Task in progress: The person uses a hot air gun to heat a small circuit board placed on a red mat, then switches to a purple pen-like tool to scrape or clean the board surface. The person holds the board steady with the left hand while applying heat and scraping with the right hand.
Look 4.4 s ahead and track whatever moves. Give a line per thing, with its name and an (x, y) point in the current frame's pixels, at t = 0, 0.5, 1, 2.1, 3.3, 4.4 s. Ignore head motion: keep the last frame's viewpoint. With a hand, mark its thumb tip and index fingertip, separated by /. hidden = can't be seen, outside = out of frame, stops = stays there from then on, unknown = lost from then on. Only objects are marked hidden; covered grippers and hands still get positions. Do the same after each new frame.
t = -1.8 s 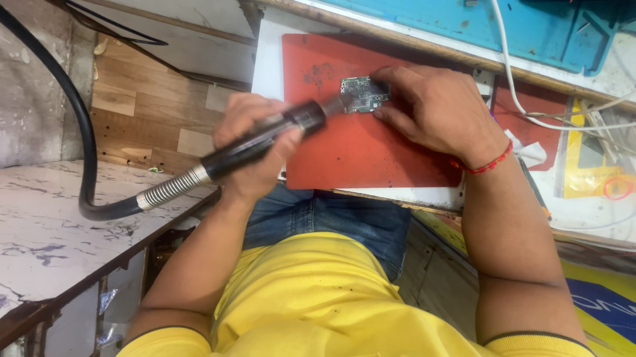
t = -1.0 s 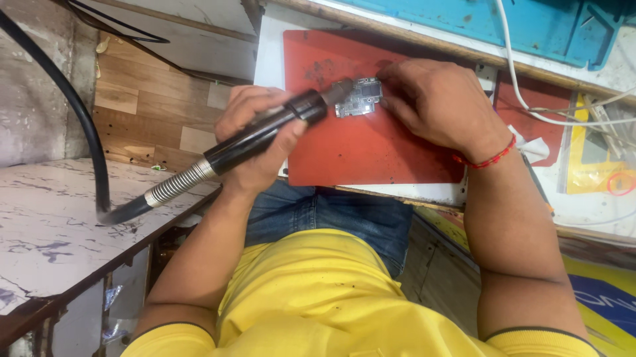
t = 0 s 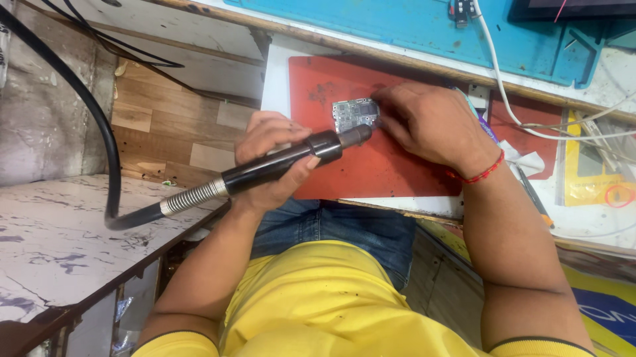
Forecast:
black hot air gun with hose: (280, 164) (272, 164) (271, 163) (255, 153) (271, 156) (279, 161)
left hand: (313, 153)/(299, 134) (306, 151)/(292, 133) (305, 153)/(293, 134) (286, 137)/(276, 124) (311, 153)/(300, 136) (315, 153)/(300, 133)

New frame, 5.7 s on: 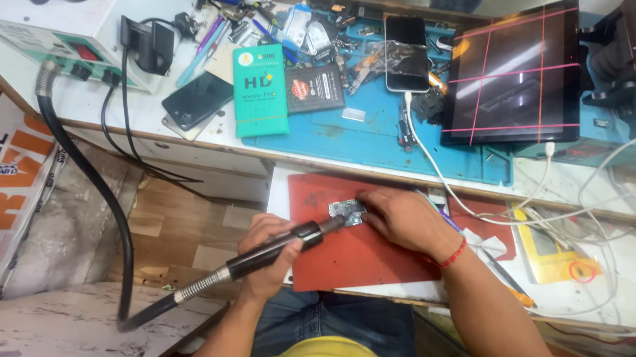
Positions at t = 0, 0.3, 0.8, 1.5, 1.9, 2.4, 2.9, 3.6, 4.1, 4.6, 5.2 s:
black hot air gun with hose: (272, 252) (270, 257) (274, 265) (279, 258) (279, 249) (277, 257) (273, 255) (281, 249) (280, 247) (279, 250) (279, 253)
right hand: (368, 218)/(362, 199) (367, 222)/(361, 201) (367, 233)/(359, 212) (368, 220)/(361, 200) (369, 219)/(361, 199) (370, 218)/(362, 197) (372, 216)/(367, 196) (367, 217)/(362, 199) (363, 225)/(358, 206) (364, 217)/(359, 201) (367, 214)/(362, 194)

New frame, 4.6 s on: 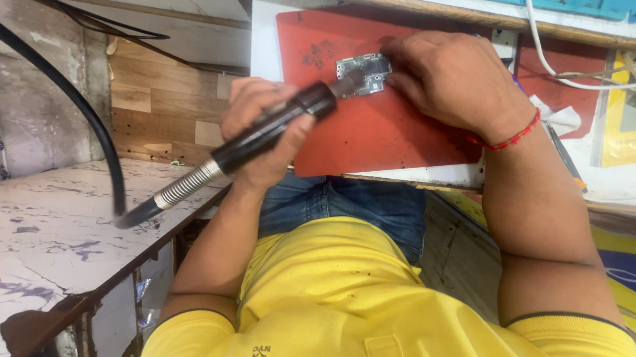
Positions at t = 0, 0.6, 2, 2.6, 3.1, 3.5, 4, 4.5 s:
black hot air gun with hose: (272, 129) (273, 133) (271, 131) (263, 125) (261, 126) (260, 128) (254, 126) (259, 125)
left hand: (311, 119)/(293, 100) (312, 126)/(294, 103) (309, 118)/(291, 99) (306, 116)/(288, 95) (299, 117)/(280, 93) (301, 119)/(283, 101) (295, 116)/(279, 107) (306, 117)/(289, 100)
right hand: (393, 79)/(387, 52) (398, 73)/(393, 42) (391, 84)/(387, 60) (394, 81)/(385, 53) (396, 71)/(395, 48) (397, 70)/(397, 44) (397, 72)/(396, 44) (396, 77)/(392, 49)

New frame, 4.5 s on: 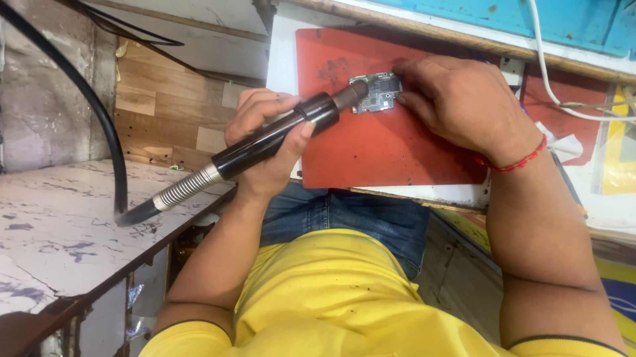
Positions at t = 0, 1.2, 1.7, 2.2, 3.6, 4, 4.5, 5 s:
black hot air gun with hose: (273, 138) (299, 155) (194, 72) outside (108, 15) stops
small circuit board: (376, 92) (366, 94) (366, 94) (372, 112) (380, 93) stops
purple toothbrush: (508, 118) (508, 118) (508, 118) (508, 118) (417, 103) (407, 112) (388, 109) (389, 110)
left hand: (319, 133)/(303, 115) (295, 168)/(288, 122) unknown
right hand: (404, 99)/(401, 73) (350, 151)/(344, 103) (377, 120)/(381, 80) (381, 124)/(380, 102) (435, 131)/(438, 120) (431, 137)/(421, 123) (410, 142)/(407, 119) (414, 145)/(411, 122)

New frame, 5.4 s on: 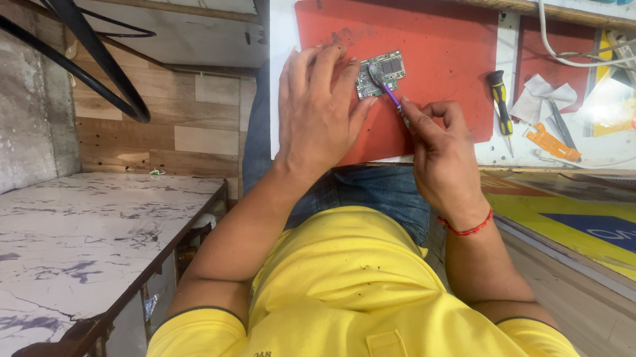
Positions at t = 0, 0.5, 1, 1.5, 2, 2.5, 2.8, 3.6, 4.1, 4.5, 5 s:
small circuit board: (380, 74) (382, 75) (385, 76) (380, 84) (389, 78) (391, 77) (390, 70) (392, 82) (390, 84) (401, 81) (401, 75)
purple toothbrush: (394, 98) (384, 104) (414, 77) (414, 81) (397, 106) (401, 104) (426, 59) (423, 99) (426, 79) (416, 105) (439, 71)
left hand: (372, 102)/(354, 64) (370, 107)/(357, 67) (370, 108)/(358, 69) (371, 111)/(354, 73) (373, 109)/(362, 69) (372, 107)/(361, 67) (374, 104)/(361, 60) (376, 109)/(363, 69) stops
right hand: (416, 134)/(402, 102) (421, 127)/(399, 79) (425, 131)/(402, 91) (415, 126)/(397, 88) (428, 139)/(407, 97) (431, 128)/(406, 91) (428, 124)/(407, 84) (424, 134)/(400, 96) (433, 130)/(410, 92) (433, 125)/(411, 83) (440, 130)/(418, 91)

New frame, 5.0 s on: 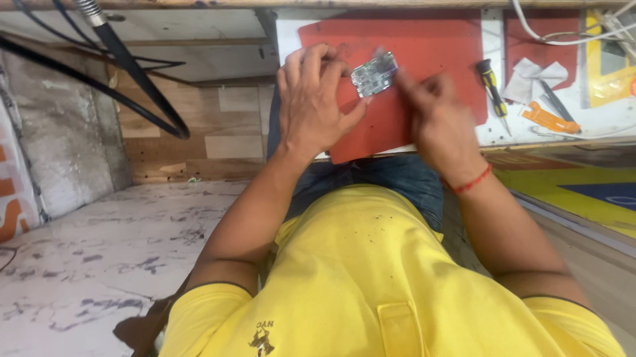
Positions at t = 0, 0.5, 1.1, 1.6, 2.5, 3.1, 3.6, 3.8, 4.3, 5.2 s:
small circuit board: (375, 74) (371, 81) (369, 95) (369, 95) (377, 80) (376, 79) (376, 78) (374, 80) (379, 80) (373, 71)
purple toothbrush: (393, 69) (414, 72) (367, 111) (373, 109) (376, 98) (381, 94) (388, 89) (394, 70) (383, 96) (384, 61)
left hand: (363, 104)/(344, 74) (361, 107)/(344, 78) (358, 122)/(339, 90) (357, 121)/(340, 91) (364, 110)/(344, 87) (365, 110)/(348, 63) (367, 108)/(353, 77) stops
right hand: (416, 118)/(392, 86) (430, 119)/(413, 81) (410, 137)/(388, 104) (410, 133)/(386, 100) (415, 123)/(390, 92) (412, 131)/(386, 96) (420, 125)/(396, 96) (424, 120)/(399, 86) (420, 125)/(398, 92) (417, 120)/(392, 81)

